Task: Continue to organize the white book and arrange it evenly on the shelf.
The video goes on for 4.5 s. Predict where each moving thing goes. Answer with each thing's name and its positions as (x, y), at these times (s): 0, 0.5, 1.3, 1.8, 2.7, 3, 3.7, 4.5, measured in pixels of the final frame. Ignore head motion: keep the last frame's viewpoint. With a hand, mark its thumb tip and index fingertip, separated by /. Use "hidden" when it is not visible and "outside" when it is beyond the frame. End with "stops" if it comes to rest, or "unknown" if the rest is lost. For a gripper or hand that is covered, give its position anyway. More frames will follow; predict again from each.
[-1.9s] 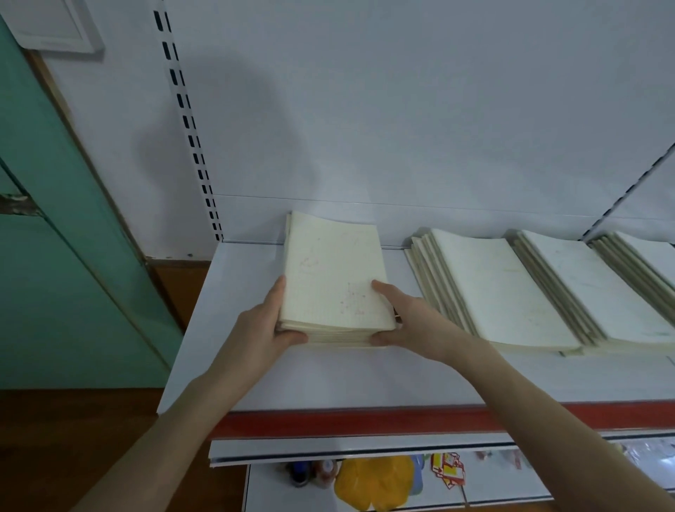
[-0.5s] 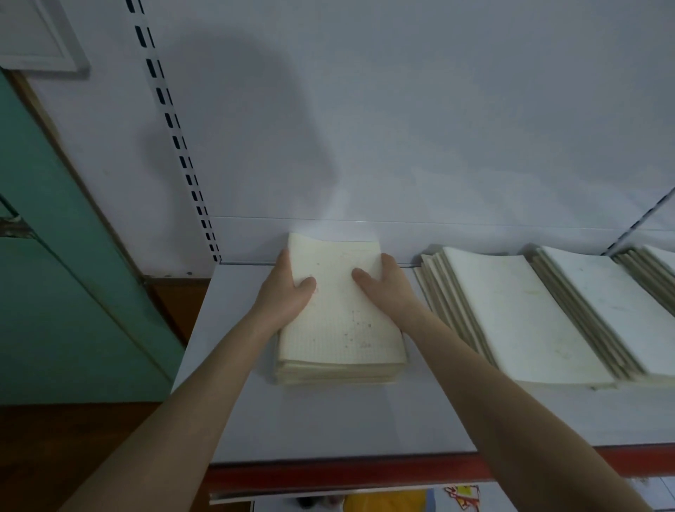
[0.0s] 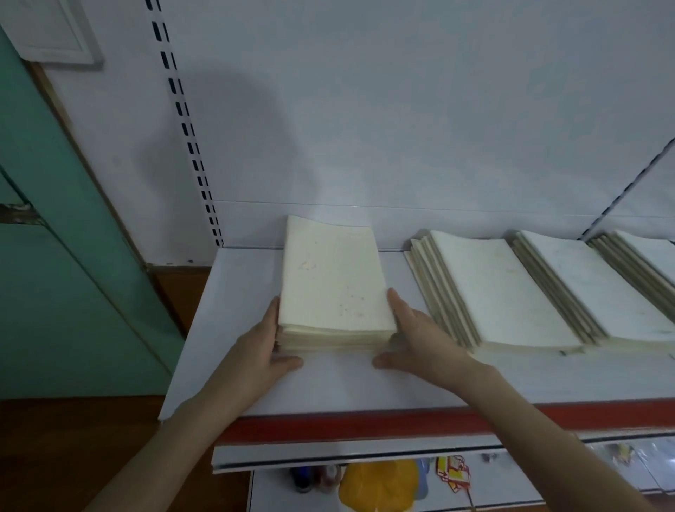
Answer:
left hand: (310, 356)/(300, 293) (305, 335)/(296, 292) (301, 322)/(295, 292) (300, 280)/(298, 296) (301, 247)/(304, 240) (300, 250)/(302, 237) (304, 352)/(287, 280) (307, 326)/(288, 274)
right hand: (370, 363)/(387, 284) (374, 340)/(388, 280) (373, 337)/(383, 320) (360, 287)/(373, 287) (352, 243)/(363, 233) (352, 244)/(363, 228) (372, 347)/(375, 281) (371, 332)/(382, 286)

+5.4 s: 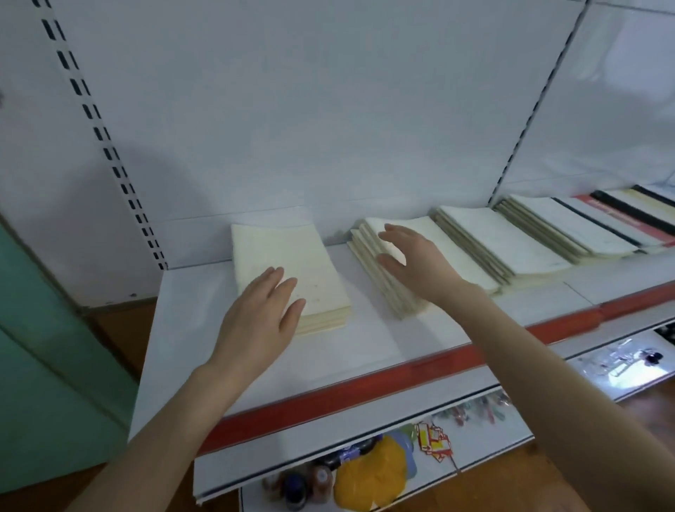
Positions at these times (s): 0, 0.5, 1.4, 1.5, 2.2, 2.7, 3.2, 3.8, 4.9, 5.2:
stack of cream notebooks with faint yellow marks: (422, 262) (425, 263) (417, 262) (416, 262) (400, 266) (398, 267) (401, 261) stops
left hand: (299, 304)/(287, 294) (419, 259)/(390, 253) (407, 262)/(379, 237) (407, 261)/(379, 236) (381, 239)/(355, 225) (372, 237)/(361, 231) (390, 238)/(359, 224) (402, 314)/(378, 251) (409, 308)/(375, 254) (396, 306)/(373, 256)
right hand: (378, 252)/(378, 227) (440, 241)/(444, 228) (421, 244)/(429, 226) (418, 244)/(428, 227) (402, 232)/(405, 233) (398, 228)/(397, 228) (407, 231)/(410, 221) (444, 300)/(424, 252) stops

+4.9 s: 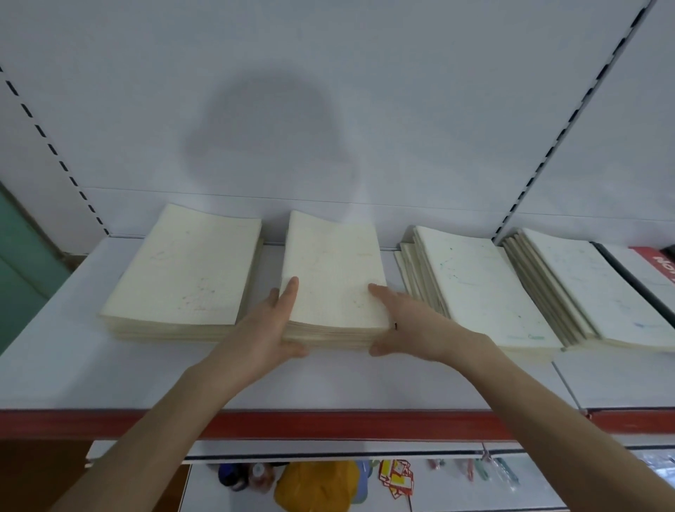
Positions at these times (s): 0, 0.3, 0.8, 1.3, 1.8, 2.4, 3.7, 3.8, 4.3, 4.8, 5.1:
left hand: (312, 344)/(294, 270) (301, 336)/(291, 271) (295, 334)/(288, 269) (299, 338)/(290, 271) (302, 331)/(289, 272) (317, 316)/(288, 265) (310, 260)/(287, 225) (310, 262)/(286, 226) (299, 351)/(285, 276) (296, 338)/(276, 271) (289, 330)/(288, 285)
right hand: (366, 347)/(364, 280) (370, 343)/(362, 285) (370, 345)/(372, 273) (371, 344)/(370, 277) (375, 334)/(372, 271) (354, 324)/(371, 264) (342, 253)/(361, 249) (342, 253)/(361, 249) (363, 349)/(368, 278) (373, 341)/(388, 274) (380, 337)/(385, 315)

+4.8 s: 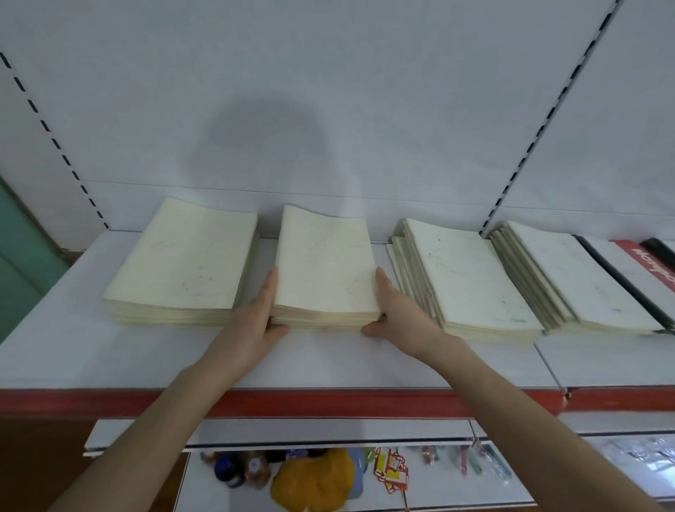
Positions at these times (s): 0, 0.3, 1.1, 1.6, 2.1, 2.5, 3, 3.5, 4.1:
left hand: (291, 323)/(272, 259) (284, 315)/(283, 272) (289, 300)/(278, 266) (299, 242)/(294, 232) (294, 244)/(285, 240) (292, 335)/(276, 266) (284, 319)/(275, 262) (285, 321)/(291, 269) (360, 289)/(342, 254)
right hand: (364, 325)/(379, 262) (371, 322)/(376, 300) (363, 317)/(376, 285) (348, 247)/(364, 238) (351, 241)/(368, 234) (361, 333)/(374, 273) (367, 324)/(370, 269) (366, 322)/(365, 271) (430, 269)/(424, 237)

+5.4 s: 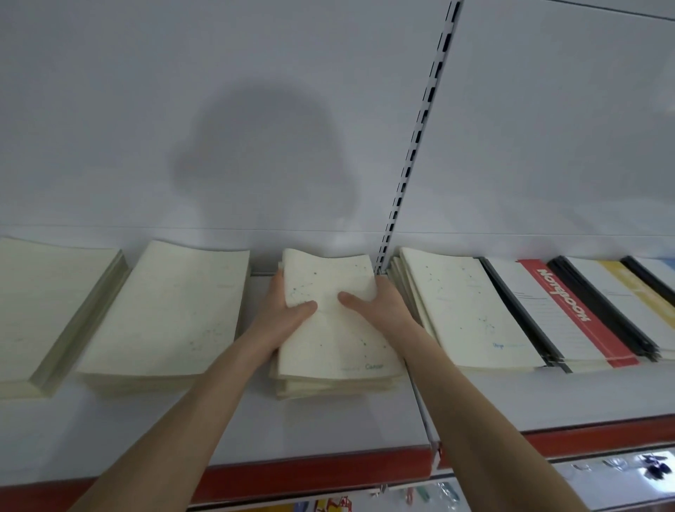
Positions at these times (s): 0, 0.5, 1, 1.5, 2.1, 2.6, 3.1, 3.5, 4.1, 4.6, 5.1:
left hand: (314, 302)/(301, 270) (316, 292)/(278, 263) (313, 287)/(303, 263) (325, 313)/(300, 273) (301, 385)/(282, 309) (301, 383)/(281, 308) (302, 373)/(287, 315) (311, 373)/(288, 314) (304, 373)/(286, 315) (300, 299)/(290, 294) (298, 280)/(297, 271)
right hand: (337, 293)/(354, 282) (341, 289)/(357, 283) (341, 279)/(360, 268) (338, 300)/(363, 283) (361, 382)/(375, 313) (366, 375)/(374, 306) (369, 376)/(385, 351) (367, 379)/(384, 347) (368, 380)/(387, 349) (351, 304)/(371, 299) (346, 277)/(357, 276)

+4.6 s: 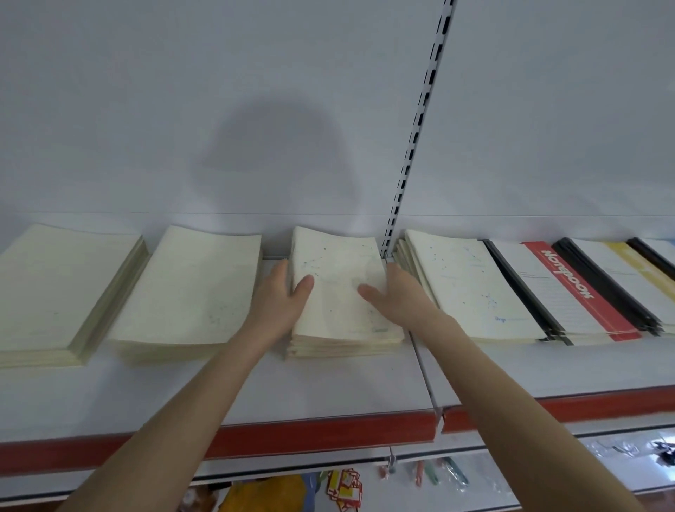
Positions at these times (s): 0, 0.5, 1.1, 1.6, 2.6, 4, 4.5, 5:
left hand: (310, 275)/(300, 272) (307, 260)/(306, 253) (322, 363)/(297, 286) (310, 351)/(287, 286) (311, 349)/(288, 285) (313, 356)/(288, 287) (308, 350)/(286, 286) (303, 341)/(288, 286)
right hand: (358, 281)/(377, 277) (353, 258)/(363, 257) (374, 359)/(387, 304) (382, 345)/(387, 305) (373, 346)/(374, 302) (371, 348)/(375, 307) (372, 346)/(380, 316) (377, 341)/(385, 317)

